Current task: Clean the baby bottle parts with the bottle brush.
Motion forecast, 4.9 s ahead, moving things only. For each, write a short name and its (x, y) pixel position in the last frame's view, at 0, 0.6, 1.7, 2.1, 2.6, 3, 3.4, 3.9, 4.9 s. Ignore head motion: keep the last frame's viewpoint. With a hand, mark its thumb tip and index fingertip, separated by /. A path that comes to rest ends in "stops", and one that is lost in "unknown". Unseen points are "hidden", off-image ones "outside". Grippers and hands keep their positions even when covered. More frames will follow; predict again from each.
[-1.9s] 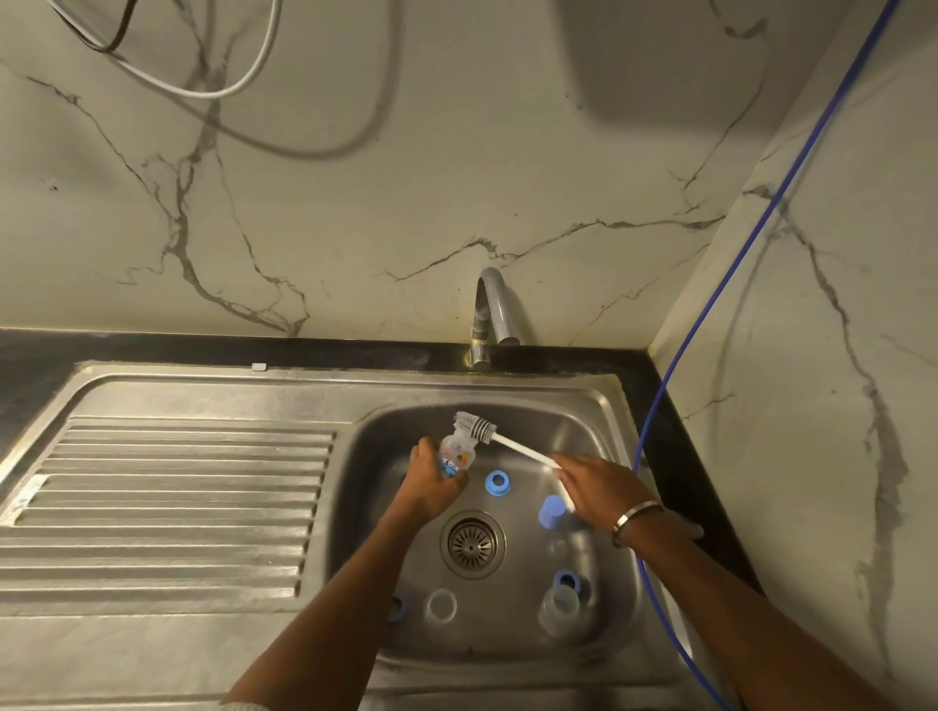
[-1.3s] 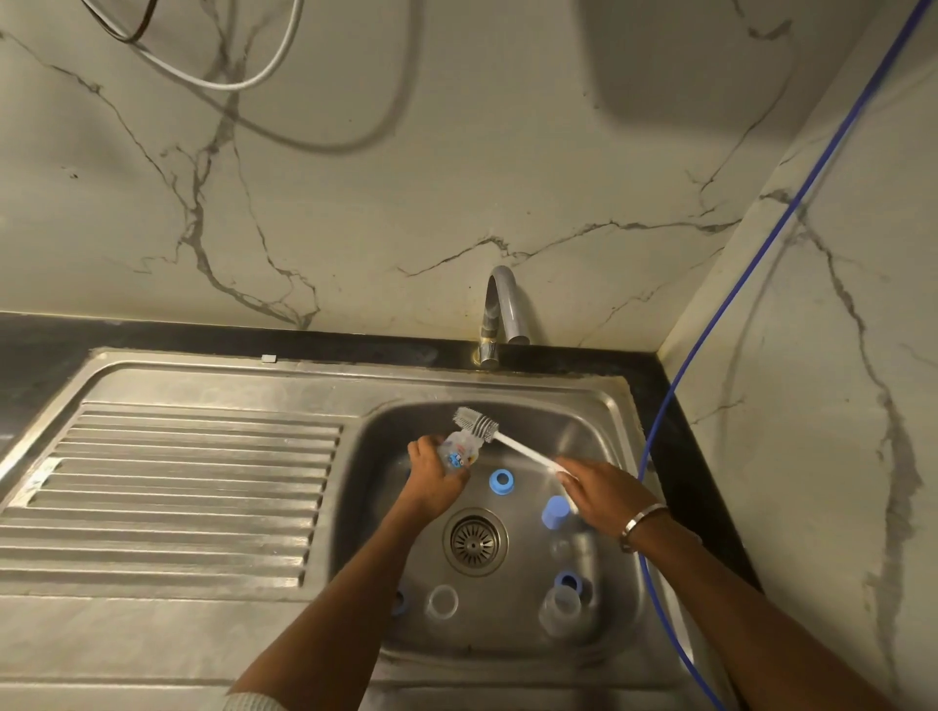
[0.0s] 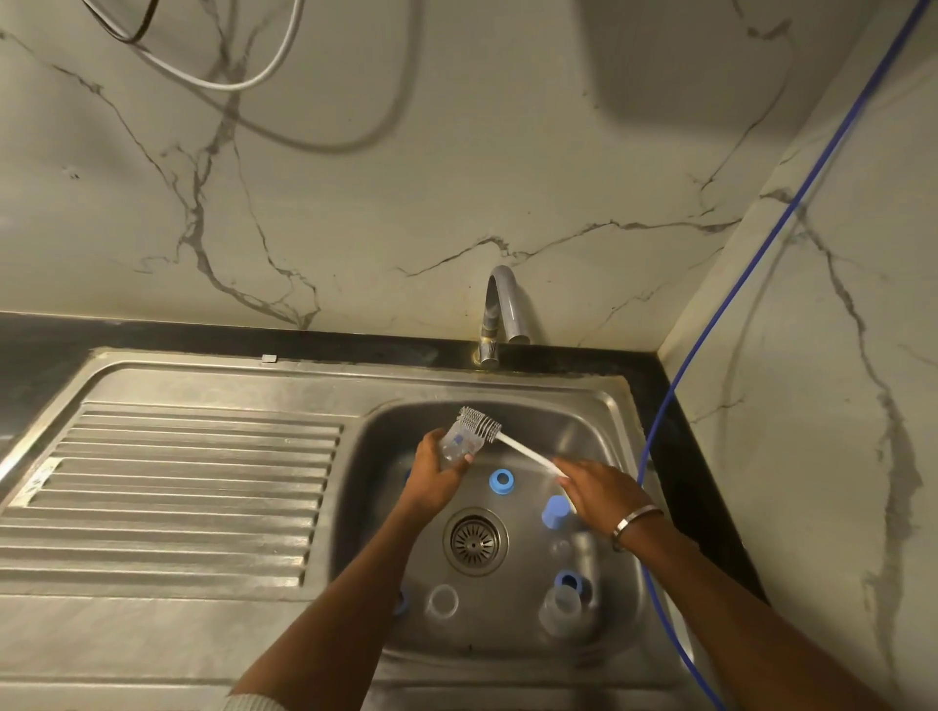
white bottle brush with grey bristles: (533, 454) (523, 457) (532, 457) (529, 463) (543, 451) (531, 459) (534, 462) (538, 468) (577, 458)
small clear printed baby bottle: (462, 441) (464, 437) (461, 433) (463, 438) (459, 431) (459, 430) (458, 430) (470, 423) (460, 433)
left hand: (468, 456)/(446, 430) (450, 434)/(474, 443) (441, 425)/(473, 434) (448, 417)/(474, 429) (453, 411)/(475, 421) (452, 407)/(479, 423) (438, 415)/(468, 425) (448, 406)/(477, 417) (466, 425)/(448, 415)
right hand: (562, 472)/(553, 464) (557, 473)/(545, 457) (563, 477)/(550, 461) (566, 482)/(553, 468) (573, 473)/(560, 459) (567, 479)/(553, 467) (568, 483)/(556, 471) (576, 485)/(562, 469) (601, 481)/(596, 481)

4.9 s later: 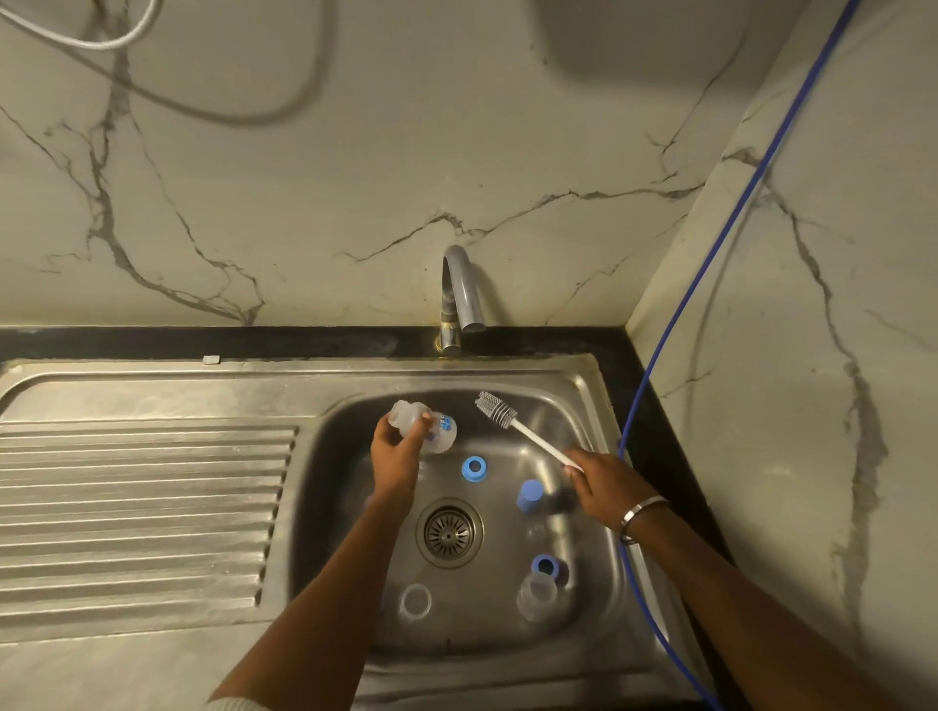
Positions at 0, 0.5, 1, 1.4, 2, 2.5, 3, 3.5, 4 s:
white bottle brush with grey bristles: (545, 444) (553, 452) (562, 459) (557, 462) (553, 468) (508, 486) (472, 486) (479, 495) (485, 479)
small clear printed baby bottle: (424, 427) (500, 457) (517, 453) stops
light blue bottle collar ring: (475, 469) (475, 469) (475, 469) (474, 468) (473, 467) (428, 450) (415, 443) (394, 437) (409, 453)
left hand: (429, 419)/(409, 408) (515, 478)/(502, 448) (527, 471)/(525, 442) (486, 486)/(493, 448) (479, 477)/(472, 453) (420, 444)/(436, 448) (402, 436)/(426, 437) (407, 440)/(395, 425) (420, 477)/(411, 434)
right hand: (571, 467)/(566, 467) (565, 476)/(567, 474) (569, 483)/(572, 483) (564, 484)/(566, 485) (560, 491)/(562, 488) (530, 504)/(523, 499) (496, 506)/(489, 524) (509, 507)/(505, 521) (518, 491)/(523, 510)

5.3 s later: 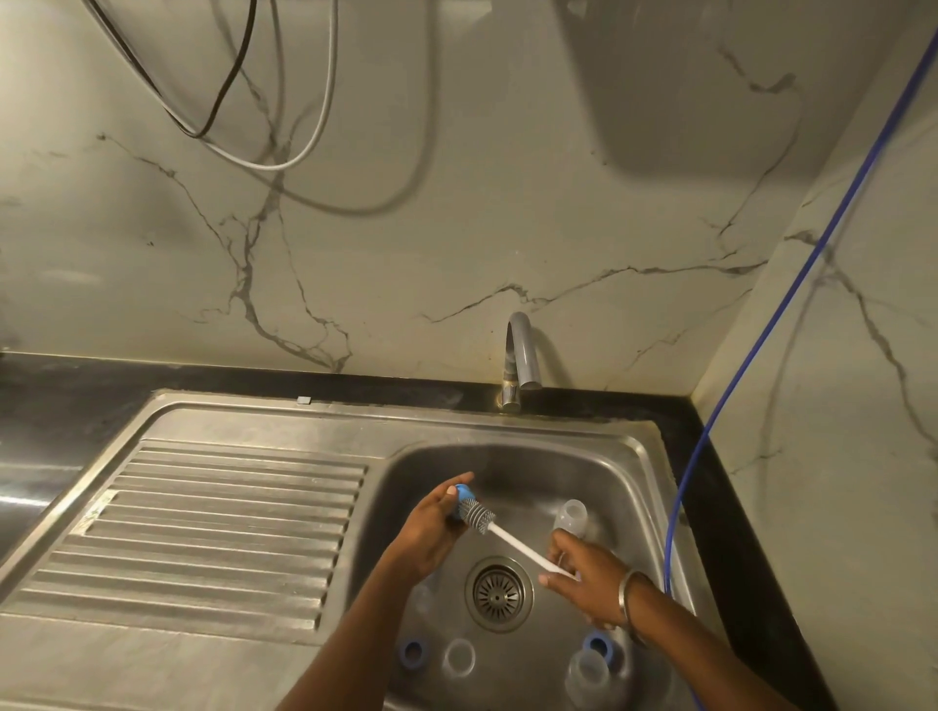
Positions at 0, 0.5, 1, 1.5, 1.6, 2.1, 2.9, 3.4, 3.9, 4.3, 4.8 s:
white bottle brush with grey bristles: (525, 550) (529, 547) (534, 526) (531, 520) (531, 518) (543, 517) (544, 522) (542, 527) (526, 542) (536, 532) (569, 543)
light blue bottle collar ring: (463, 500) (451, 484) (466, 489) (468, 490) (469, 487) (478, 476) (486, 477) (486, 483) (473, 493) (476, 515) (486, 526)
left hand: (454, 493)/(473, 482) (456, 488)/(457, 473) (458, 482)/(477, 477) (461, 477)/(482, 475) (466, 471)/(480, 478) (463, 483)/(476, 484) (476, 488)/(484, 483) (478, 494)/(488, 490) (457, 497)/(471, 501) (466, 493)/(482, 512) (508, 532)/(490, 524)
right hand: (537, 576)/(552, 569) (554, 554)/(547, 581) (555, 536)/(549, 556) (553, 535)/(546, 555) (554, 533)/(547, 553) (564, 534)/(557, 553) (568, 536)/(561, 558) (569, 540)/(563, 561) (554, 549)/(549, 572) (561, 544)/(556, 568) (593, 552)/(588, 569)

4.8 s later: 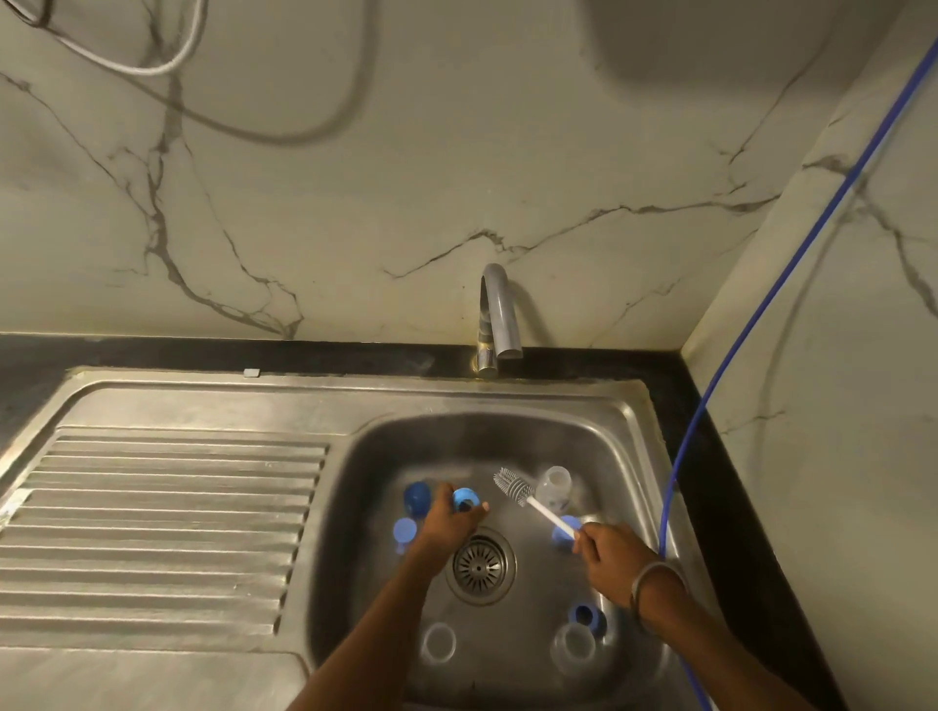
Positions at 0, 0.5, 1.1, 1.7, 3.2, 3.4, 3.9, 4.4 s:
white bottle brush with grey bristles: (554, 519) (565, 512) (560, 509) (538, 517) (509, 540) (506, 541) (493, 549) (497, 550)
light blue bottle collar ring: (465, 501) (504, 497) (507, 489) (507, 499) stops
clear silicone bottle nipple: hidden (454, 495) (454, 495) (454, 482) (427, 493) (427, 492) (422, 495) (430, 498)
left hand: (488, 508)/(468, 499) (508, 503)/(506, 487) (512, 494)/(508, 470) (459, 507)/(463, 478) (425, 484)/(440, 496) (427, 483)/(446, 491) (418, 488)/(439, 481) (427, 486)/(442, 474)
right hand: (580, 528)/(575, 545) (584, 514)/(585, 533) (574, 511)/(577, 528) (552, 517)/(556, 536) (523, 557)/(534, 565) (528, 554)/(527, 577) (502, 566)/(513, 571) (495, 554)/(504, 566)

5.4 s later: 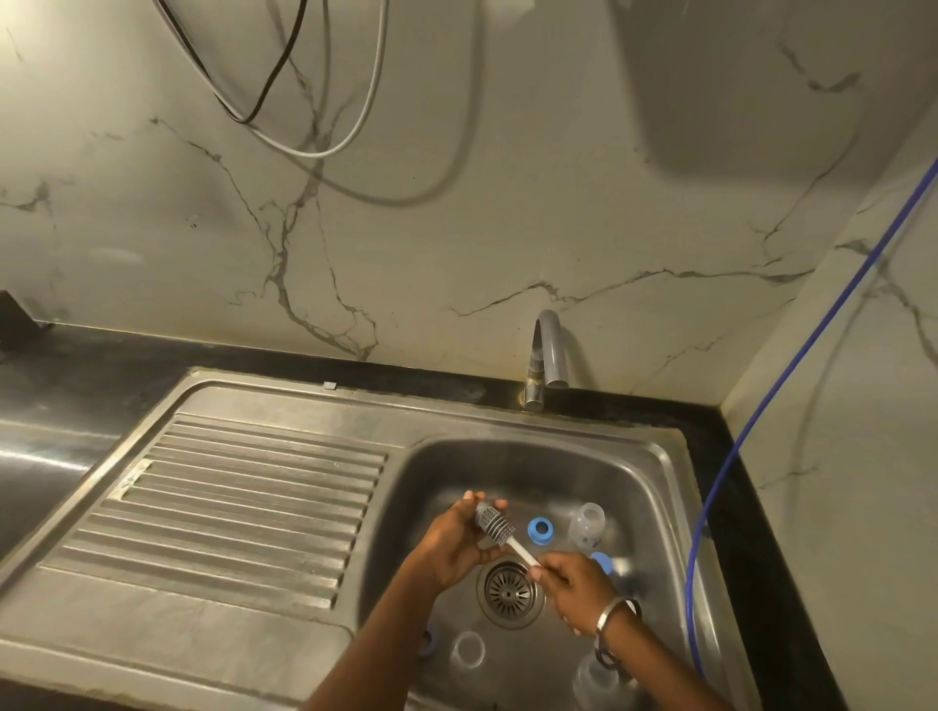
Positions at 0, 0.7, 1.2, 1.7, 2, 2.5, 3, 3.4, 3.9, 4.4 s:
white bottle brush with grey bristles: (533, 563) (534, 565) (539, 551) (543, 543) (543, 536) (546, 534) (554, 534) (546, 533) (558, 543) (553, 534)
clear silicone bottle nipple: (476, 507) (466, 499) (475, 505) (483, 504) (483, 503) (486, 500) (479, 495) (475, 504) (487, 520) (494, 521)
left hand: (472, 494)/(488, 500) (452, 481)/(467, 487) (491, 524)/(502, 514) (495, 524)/(487, 501) (491, 509)/(495, 508) (478, 508)/(495, 509) (473, 492)/(488, 496) (478, 510)/(479, 507) (494, 523)/(492, 525) (492, 528)/(499, 519)
right hand: (531, 568)/(529, 584) (534, 557)/(523, 581) (538, 549)/(527, 558) (546, 542)/(536, 545) (548, 539)/(536, 539) (545, 536)/(536, 538) (557, 534)/(545, 538) (547, 536)/(536, 540) (558, 543)/(558, 559) (557, 538)/(565, 553)

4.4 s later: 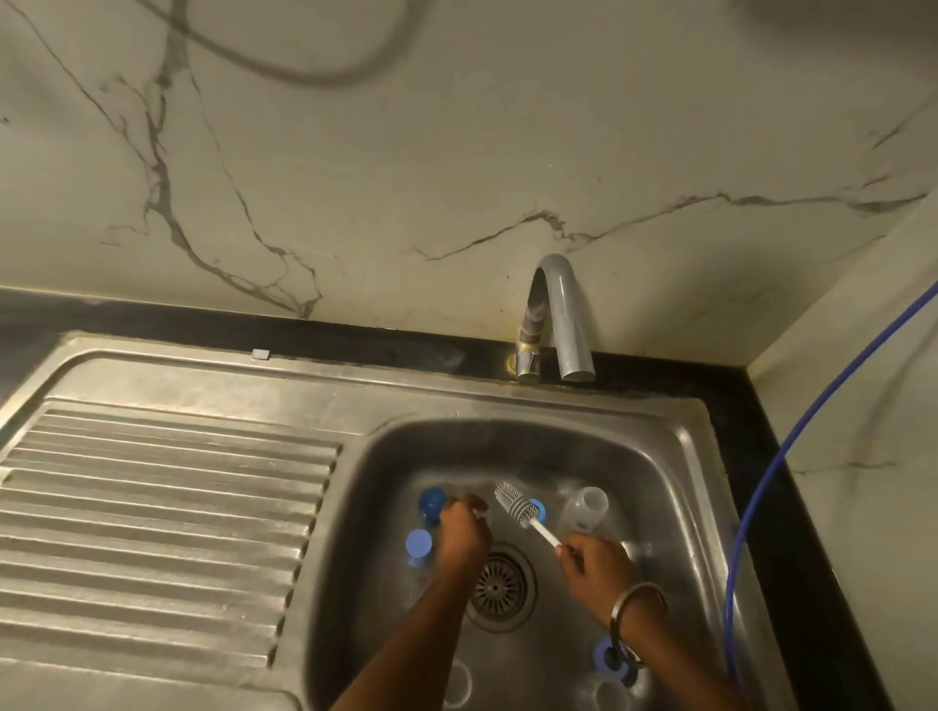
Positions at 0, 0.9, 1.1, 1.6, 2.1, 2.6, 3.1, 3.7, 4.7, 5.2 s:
white bottle brush with grey bristles: (554, 541) (539, 529) (543, 537) (536, 540) (543, 559) (556, 565) (563, 581) (568, 579) (559, 582) (571, 567)
clear silicone bottle nipple: (478, 510) (464, 491) (464, 491) hidden hidden hidden hidden hidden hidden hidden
dark blue domed bottle cap: (432, 504) (427, 484) (427, 481) (455, 493) (483, 517) (485, 527) (486, 534) (492, 538) (485, 530) (472, 527)
left hand: (476, 520)/(484, 507) (447, 505)/(447, 484) (441, 497)/(445, 485) (449, 473)/(456, 474) (477, 489)/(488, 489) (484, 504)/(491, 492) (482, 510)/(489, 499) (487, 517)/(493, 501) (484, 511)/(489, 493) (483, 508)/(481, 482)
right hand: (558, 544)/(570, 567) (539, 529)/(543, 550) (545, 538)/(550, 560) (537, 545)/(535, 557) (543, 565)/(547, 564) (554, 569)/(548, 575) (550, 585)/(560, 585) (554, 582)/(559, 582) (557, 584)/(547, 593) (568, 569)/(564, 585)

